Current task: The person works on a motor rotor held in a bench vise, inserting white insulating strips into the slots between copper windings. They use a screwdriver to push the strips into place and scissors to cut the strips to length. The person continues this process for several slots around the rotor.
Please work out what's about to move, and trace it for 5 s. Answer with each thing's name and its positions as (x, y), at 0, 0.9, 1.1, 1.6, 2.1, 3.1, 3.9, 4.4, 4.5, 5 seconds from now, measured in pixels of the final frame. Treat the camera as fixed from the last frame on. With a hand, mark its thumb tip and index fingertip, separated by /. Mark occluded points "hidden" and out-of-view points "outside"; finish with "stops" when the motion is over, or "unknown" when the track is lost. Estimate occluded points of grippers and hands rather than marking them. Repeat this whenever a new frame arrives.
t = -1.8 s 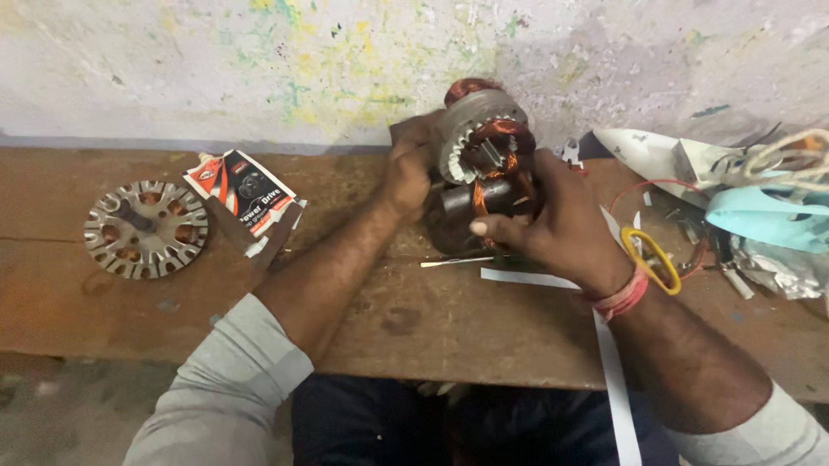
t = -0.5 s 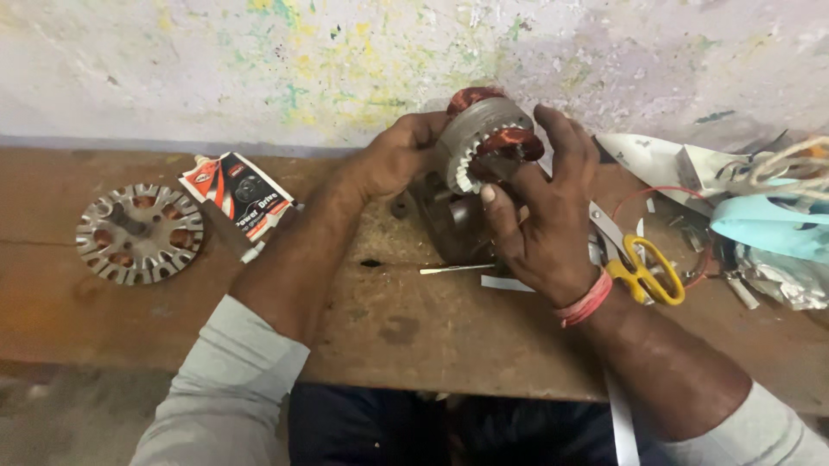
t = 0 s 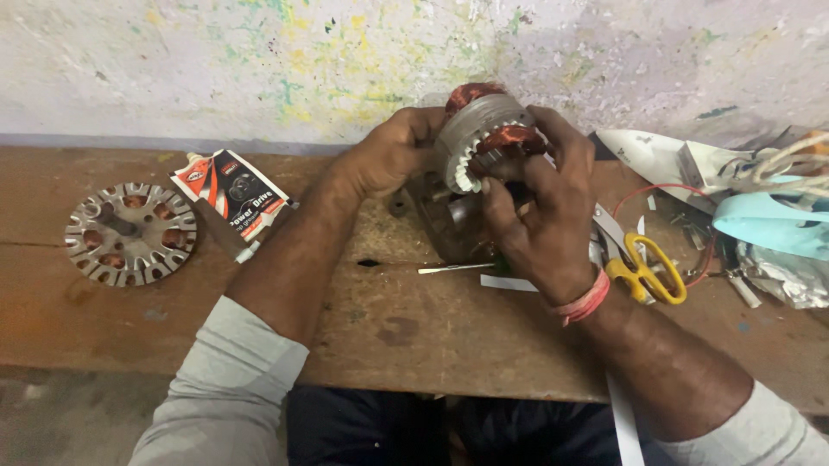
loose copper wire coil: hidden (492, 226) (488, 225) (490, 226) (493, 229) (517, 169) (518, 170) (500, 222) (520, 170) (515, 170)
left hand: (455, 162)/(474, 142) (451, 156)/(472, 135) (455, 158)/(473, 137) (457, 159)/(475, 134) (433, 178)/(458, 166) (443, 187)/(463, 150) (447, 186)/(471, 159) (446, 191)/(460, 168) (435, 183)/(459, 166) (458, 154)/(473, 145)
right hand: (489, 183)/(496, 165) (479, 191)/(479, 170) (484, 190)/(483, 174) (493, 200)/(494, 201) (484, 198)/(494, 194) (486, 214)/(478, 195) (484, 224)/(472, 200) (502, 225)/(483, 199) (496, 221)/(484, 201) (491, 210)/(482, 196)

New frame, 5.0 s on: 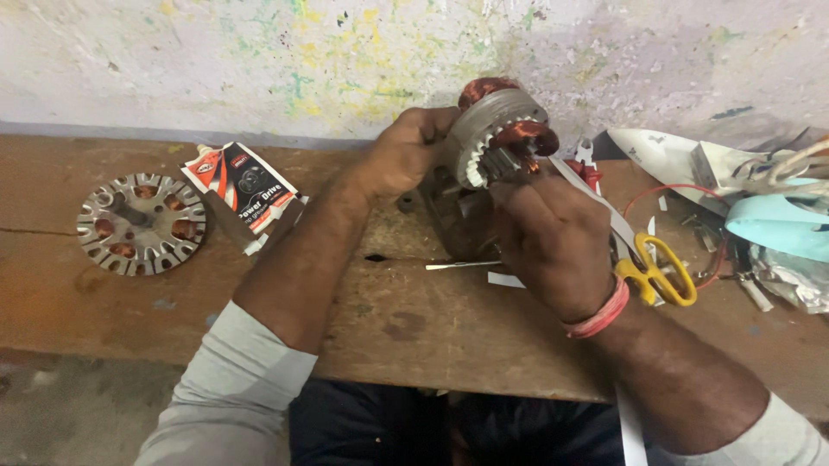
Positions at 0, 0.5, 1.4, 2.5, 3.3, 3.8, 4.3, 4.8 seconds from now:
loose copper wire coil: (531, 167) (503, 199) (501, 219) hidden hidden (501, 223) hidden hidden
left hand: (473, 150)/(487, 140) (469, 152)/(488, 133) (442, 160)/(479, 131) (455, 181)/(466, 171) (456, 188)/(467, 152) (457, 189)/(462, 164) (456, 186)/(470, 145) (454, 185)/(479, 131)
right hand: (506, 207)/(497, 193) (497, 205)/(503, 174) (520, 194)/(522, 200) (499, 213)/(491, 171) (504, 220)/(490, 194) (536, 207)/(508, 194) (501, 215)/(489, 186) (498, 202)/(491, 185)

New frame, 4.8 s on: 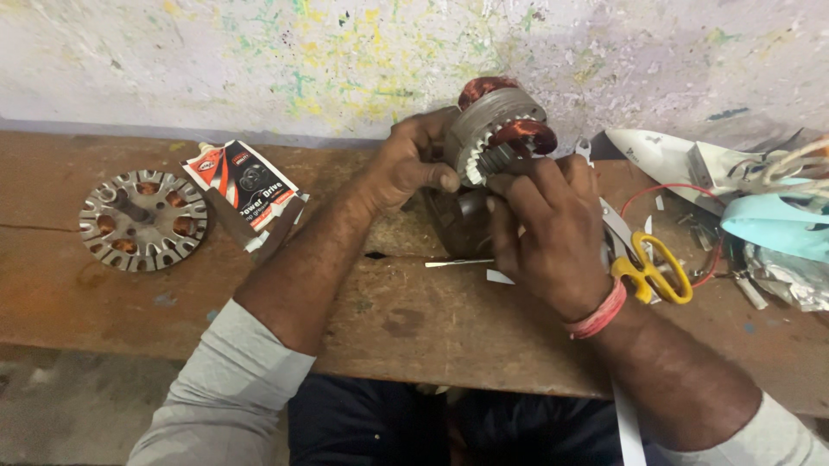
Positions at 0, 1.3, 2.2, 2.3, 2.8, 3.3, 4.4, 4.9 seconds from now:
loose copper wire coil: hidden hidden (503, 221) (507, 216) (506, 215) (501, 192) hidden hidden
left hand: (456, 184)/(481, 132) (455, 185)/(471, 146) (458, 181)/(466, 152) (449, 175)/(461, 157) (450, 125)/(471, 112) (459, 153)/(484, 137) (467, 152)/(483, 144) (468, 153)/(489, 124)
right hand: (500, 201)/(492, 184) (494, 204)/(498, 189) (512, 203)/(513, 189) (545, 184)/(551, 176) (528, 182)/(541, 174) (505, 191)/(514, 163) (508, 189)/(507, 150) (513, 184)/(518, 166)

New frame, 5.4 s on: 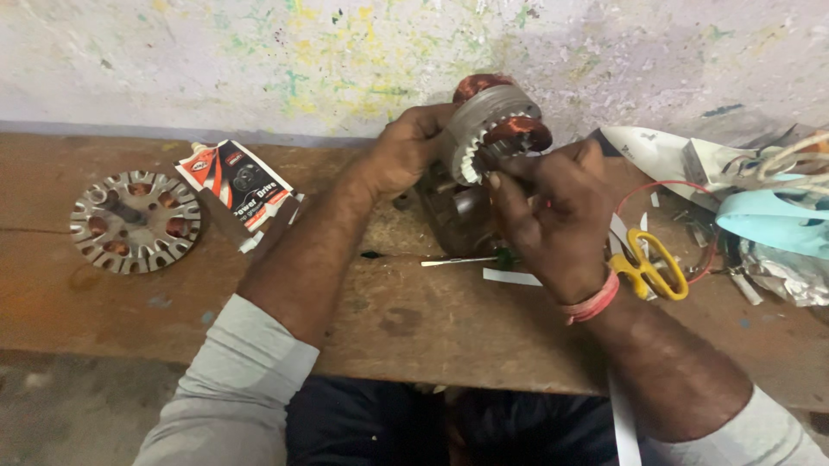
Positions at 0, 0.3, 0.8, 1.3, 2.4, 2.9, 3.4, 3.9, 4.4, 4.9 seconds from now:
loose copper wire coil: hidden hidden (495, 199) (501, 184) (502, 216) (501, 216) (517, 185) (525, 167) (527, 169) (500, 199)
left hand: (465, 140)/(480, 129) (464, 149)/(480, 132) (465, 155)/(481, 140) (460, 153)/(480, 124) (444, 173)/(468, 156) (450, 180)/(458, 166) (452, 180)/(472, 160) (461, 186)/(482, 150) (459, 189)/(483, 159) (456, 185)/(477, 160)
right hand: (498, 180)/(508, 170) (502, 175)/(511, 169) (495, 220)/(513, 147) (486, 193)/(475, 162) (495, 196)/(494, 190) (490, 199)/(490, 189) (494, 192)/(496, 194) (489, 203)/(489, 184) (497, 200)/(490, 190) (486, 215)/(489, 183)

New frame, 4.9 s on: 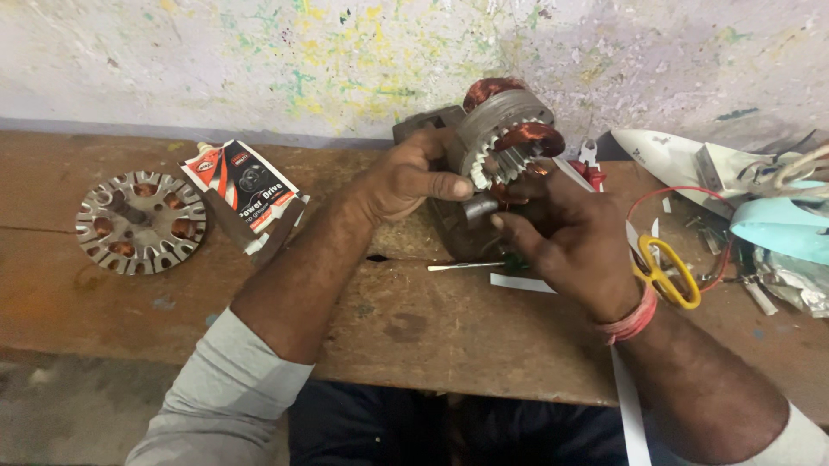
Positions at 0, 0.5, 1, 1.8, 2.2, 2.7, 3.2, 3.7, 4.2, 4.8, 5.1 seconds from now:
loose copper wire coil: (513, 205) (543, 178) (537, 181) (509, 222) (512, 225) (505, 227) (511, 225) (505, 202) hidden hidden hidden
left hand: (469, 189)/(490, 164) (466, 190)/(489, 165) (466, 189)/(486, 166) (448, 169)/(480, 140) (462, 157)/(481, 143) (469, 158)/(478, 146) (469, 162)/(480, 148) (474, 129)/(475, 121) (468, 157)/(478, 150) (472, 152)/(480, 151) (473, 153)/(483, 146)
right hand: (498, 220)/(501, 188) (509, 217)/(499, 196) (507, 221)/(511, 199) (523, 220)/(499, 191) (540, 208)/(521, 201) (513, 217)/(499, 193) (543, 208)/(523, 200) (506, 210)/(510, 189) (501, 194)/(510, 188) stops

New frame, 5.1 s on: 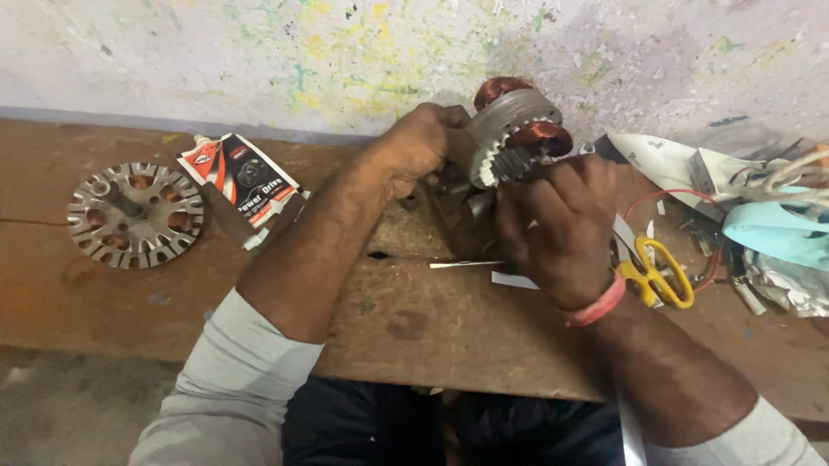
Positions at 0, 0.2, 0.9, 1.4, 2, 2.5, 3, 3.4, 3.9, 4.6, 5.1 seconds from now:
right hand: (505, 195)/(515, 191) (542, 195)/(567, 181) (528, 217)/(522, 187) (518, 215)/(530, 192) (514, 202)/(516, 199) (498, 194)/(515, 200) (526, 201)/(522, 191) (513, 201)/(512, 197) (528, 195)/(537, 136) (506, 190)/(507, 142) (533, 214)/(553, 185)

